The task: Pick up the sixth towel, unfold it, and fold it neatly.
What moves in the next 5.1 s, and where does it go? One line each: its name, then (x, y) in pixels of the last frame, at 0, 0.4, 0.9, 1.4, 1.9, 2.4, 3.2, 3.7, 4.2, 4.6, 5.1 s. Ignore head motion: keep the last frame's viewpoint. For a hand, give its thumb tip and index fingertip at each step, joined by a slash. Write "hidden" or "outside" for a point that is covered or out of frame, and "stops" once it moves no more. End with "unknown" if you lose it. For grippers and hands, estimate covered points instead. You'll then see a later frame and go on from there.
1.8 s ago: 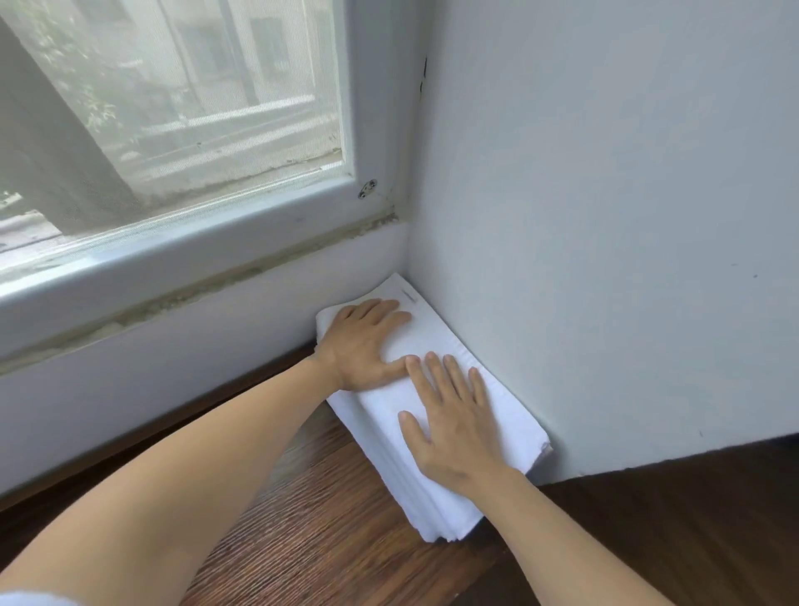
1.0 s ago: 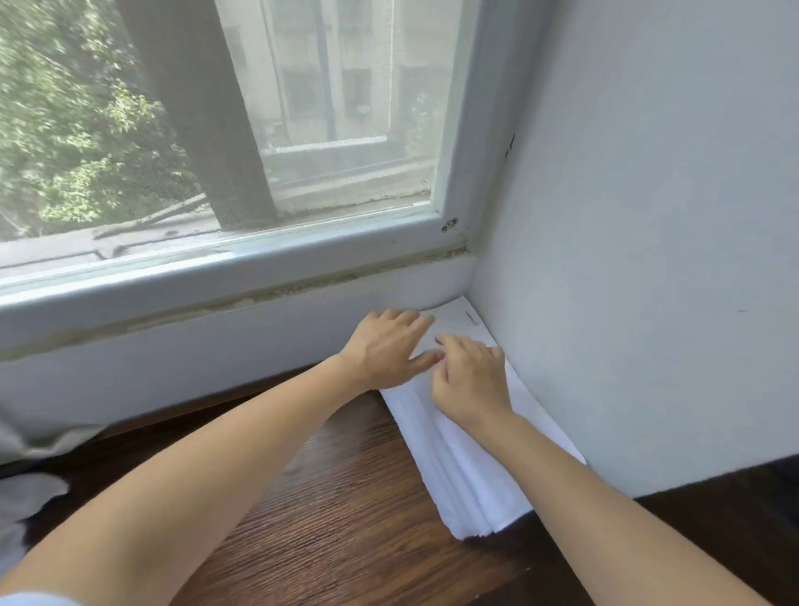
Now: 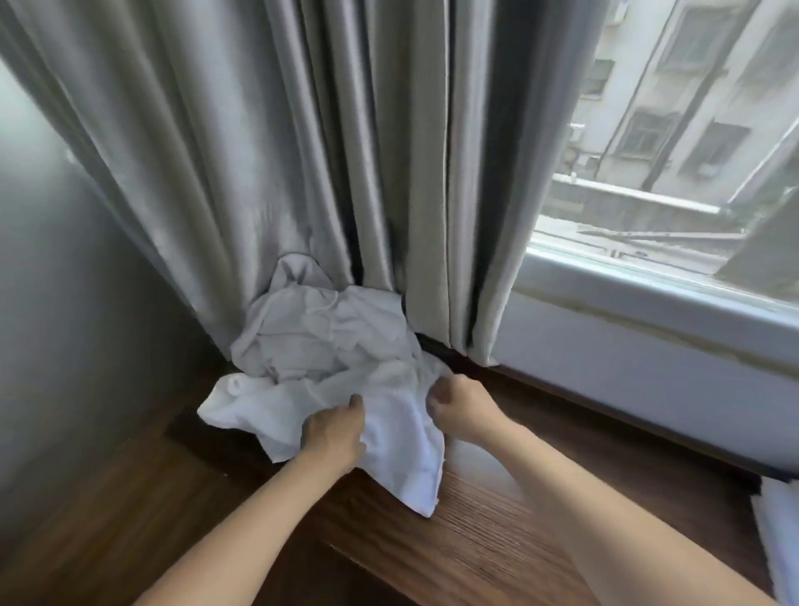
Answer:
white towel with small label: (318, 402) (302, 400) (310, 355) (349, 395) (727, 351) outside outside outside outside (548, 566) (543, 554)
left hand: (355, 435)/(352, 391) (333, 421)/(336, 415) (365, 323)/(330, 256) outside outside outside/(610, 36) (727, 212)/(744, 232) outside (473, 479)/(449, 498) (501, 417)/(489, 431) (495, 419)/(490, 427)
right hand: (434, 401)/(438, 407) (394, 380)/(401, 397) (363, 219)/(353, 224) (632, 127)/(672, 130) outside outside unknown

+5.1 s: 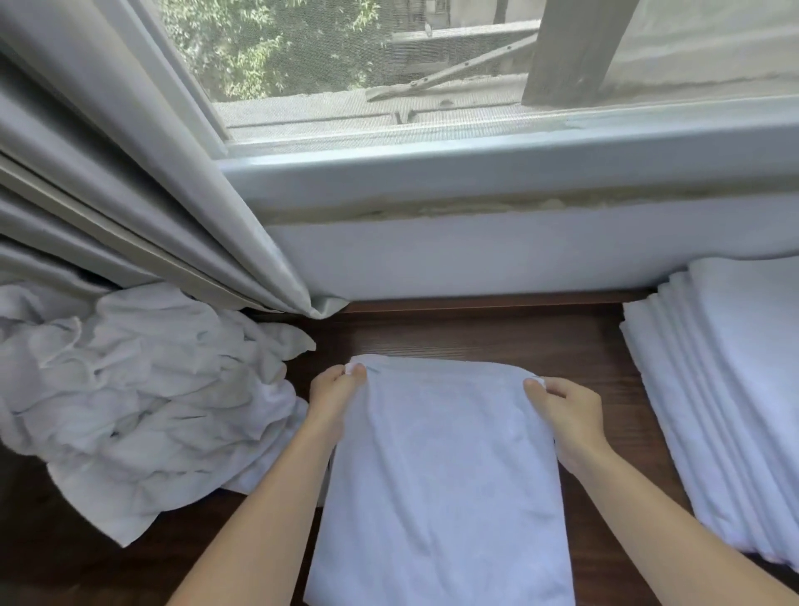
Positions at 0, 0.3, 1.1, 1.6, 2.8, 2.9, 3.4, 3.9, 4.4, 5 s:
white towel with small label: (443, 487) (442, 501) (430, 459) (442, 347) (442, 541) (445, 505) (445, 476) stops
left hand: (359, 368)/(358, 379) (350, 377)/(333, 404) (207, 404)/(199, 348) (256, 270)/(248, 273) (306, 487)/(307, 474) (319, 440)/(315, 425) (332, 452)/(327, 460) (328, 451)/(320, 463) (338, 459)/(342, 465) (337, 452)/(349, 447)
right hand: (527, 385)/(528, 399) (537, 390)/(530, 391) (721, 376)/(721, 336) (653, 231)/(652, 223) (593, 511)/(582, 512) (581, 462)/(569, 457) (552, 458)/(555, 480) (551, 445)/(555, 460) (540, 471)/(518, 455) (524, 449)/(500, 466)

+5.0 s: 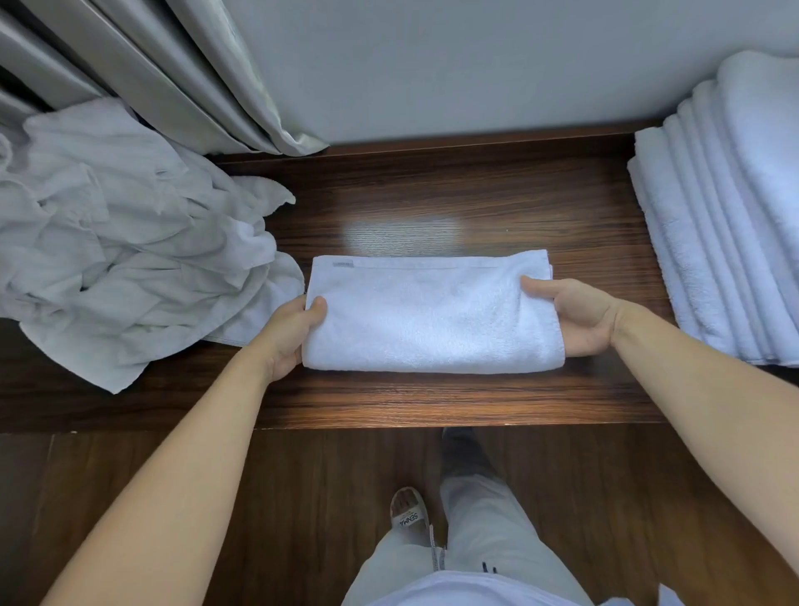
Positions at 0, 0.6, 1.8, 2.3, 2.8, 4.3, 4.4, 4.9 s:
white towel with small label: (432, 314) (430, 315) (431, 318) (426, 255) (473, 110) outside outside outside
left hand: (324, 296)/(337, 296) (414, 321)/(397, 276) (340, 288)/(339, 267) (271, 246)/(257, 226) (182, 29)/(182, 50) outside outside outside
right hand: (518, 282)/(492, 304) (539, 288)/(551, 288) (522, 291)/(528, 272) (594, 237)/(627, 231) outside outside outside outside

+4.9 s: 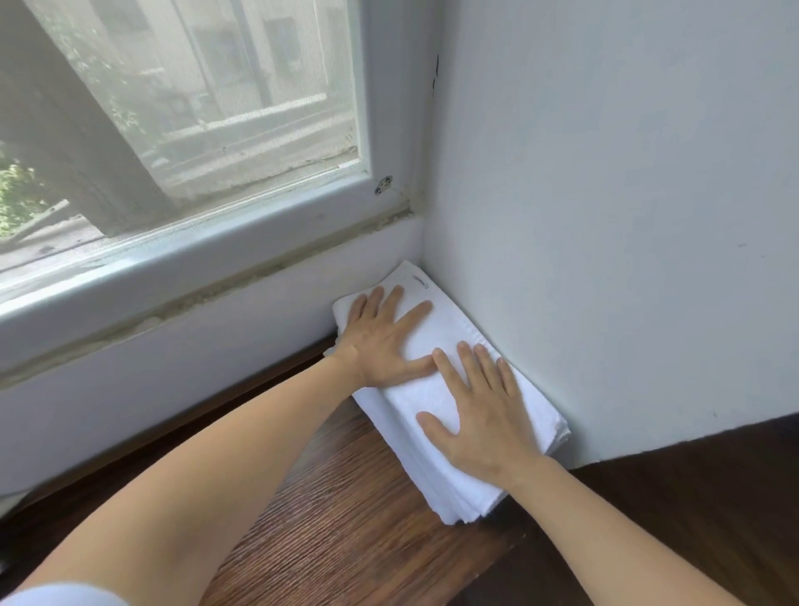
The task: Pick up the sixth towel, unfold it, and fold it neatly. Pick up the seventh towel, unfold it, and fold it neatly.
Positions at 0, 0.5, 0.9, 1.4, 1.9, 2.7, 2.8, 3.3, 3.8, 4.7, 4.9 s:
left hand: (439, 358)/(426, 302) (445, 359)/(434, 298) (381, 356)/(368, 309) (60, 542)/(44, 495) outside outside outside outside outside unknown
right hand: (423, 413)/(443, 352) (424, 429)/(454, 356) (392, 334)/(401, 323) (15, 465)/(45, 424) outside outside outside outside unknown

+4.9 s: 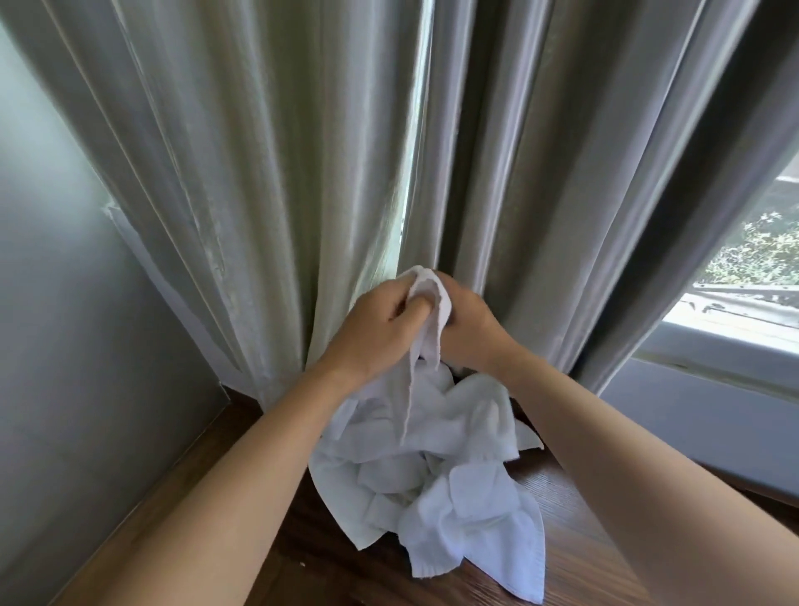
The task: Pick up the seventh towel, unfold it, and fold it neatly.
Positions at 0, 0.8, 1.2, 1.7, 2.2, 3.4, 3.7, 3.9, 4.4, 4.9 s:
white towel: (406, 350) (407, 319) (465, 276) (638, 329) outside outside outside outside outside outside
white towel: (456, 462) (458, 433) (769, 580) stops
left hand: (428, 287)/(435, 313) (396, 215)/(406, 218) (469, 41)/(487, 61) (756, 88)/(740, 100) outside outside outside outside outside outside
right hand: (412, 317)/(408, 290) (495, 395)/(491, 392) (510, 316)/(522, 264) outside outside outside outside outside unknown

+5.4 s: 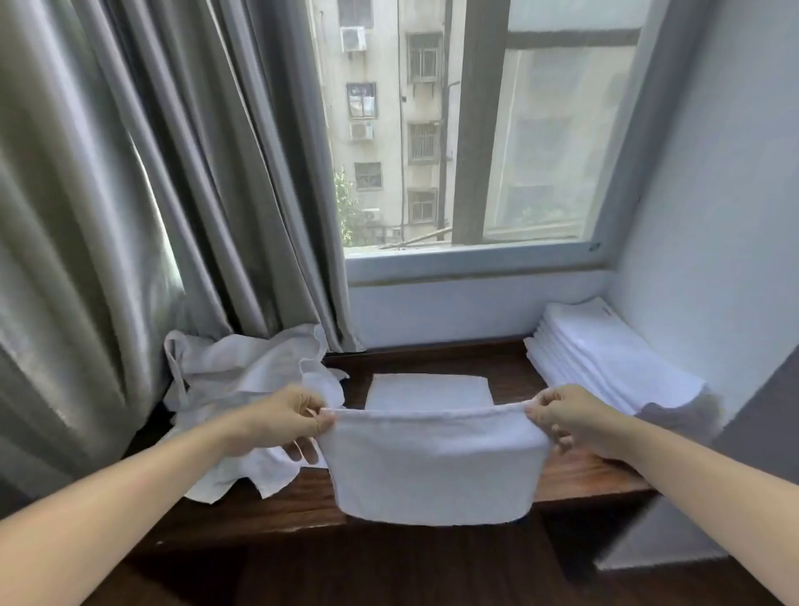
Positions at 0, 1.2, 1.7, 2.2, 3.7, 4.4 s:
white towel: (433, 452) (431, 422) (430, 423) (431, 402) (426, 316) (429, 410)
left hand: (338, 414)/(331, 432) (387, 373)/(382, 372) (383, 363)/(385, 370) (376, 352)/(371, 355) (354, 288)/(353, 286) (363, 451)/(365, 449)
right hand: (526, 414)/(534, 423) (471, 373)/(475, 381) (470, 373)/(474, 384) (486, 356)/(488, 356) (490, 273)/(489, 275) (517, 437)/(507, 433)

